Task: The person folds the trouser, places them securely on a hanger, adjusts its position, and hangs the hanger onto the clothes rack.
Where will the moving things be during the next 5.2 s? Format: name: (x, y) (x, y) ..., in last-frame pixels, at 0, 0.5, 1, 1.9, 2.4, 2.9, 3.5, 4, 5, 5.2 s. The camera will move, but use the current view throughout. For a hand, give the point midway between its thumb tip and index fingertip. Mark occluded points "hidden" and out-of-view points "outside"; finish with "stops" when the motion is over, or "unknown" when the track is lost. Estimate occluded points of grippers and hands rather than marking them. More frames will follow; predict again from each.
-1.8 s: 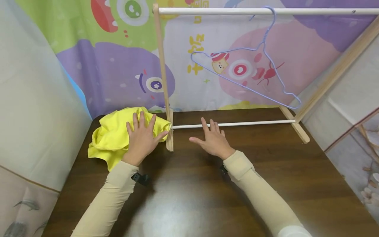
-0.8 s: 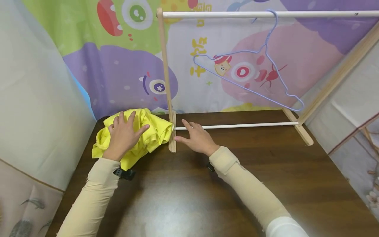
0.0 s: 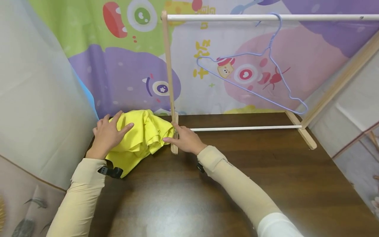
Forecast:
yellow trousers: (136, 138) (136, 138) (136, 138) (134, 137) (135, 136) (135, 136) (131, 134) (130, 136) (166, 159) (171, 160)
left hand: (129, 117) (119, 120) (123, 125) (127, 130) (126, 131) (126, 131) (120, 130) (119, 131) (162, 149) (171, 153)
right hand: (168, 130) (165, 130) (165, 130) (162, 134) (157, 136) (154, 134) (149, 131) (151, 129) (198, 141) (207, 144)

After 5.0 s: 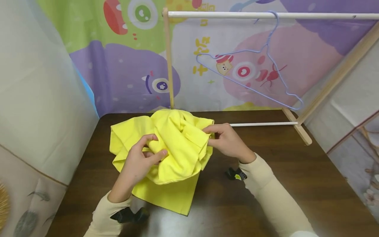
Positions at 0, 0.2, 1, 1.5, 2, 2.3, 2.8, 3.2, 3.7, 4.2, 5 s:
yellow trousers: (169, 153) (173, 153) (189, 166) (188, 166) (191, 167) (191, 167) (191, 167) (191, 167) (191, 169) (193, 170) (202, 176)
left hand: (163, 144) (172, 148) (209, 174) (208, 175) (202, 170) (188, 161) (146, 142) (133, 154) (140, 157) (135, 157) (120, 152)
right hand: (198, 137) (207, 140) unknown

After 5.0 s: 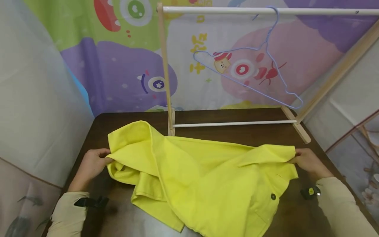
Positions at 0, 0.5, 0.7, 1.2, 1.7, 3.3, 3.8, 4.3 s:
yellow trousers: (200, 176) (200, 173) (199, 173) (199, 173) (199, 173) (207, 172) (211, 172) (211, 172)
left hand: (115, 153) (103, 155) (104, 156) (109, 164) (107, 164) (94, 150) (105, 158) (106, 163)

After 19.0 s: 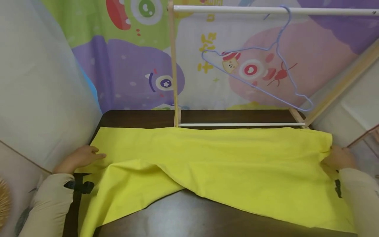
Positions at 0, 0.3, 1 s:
left hand: (104, 152) (109, 163) (112, 167)

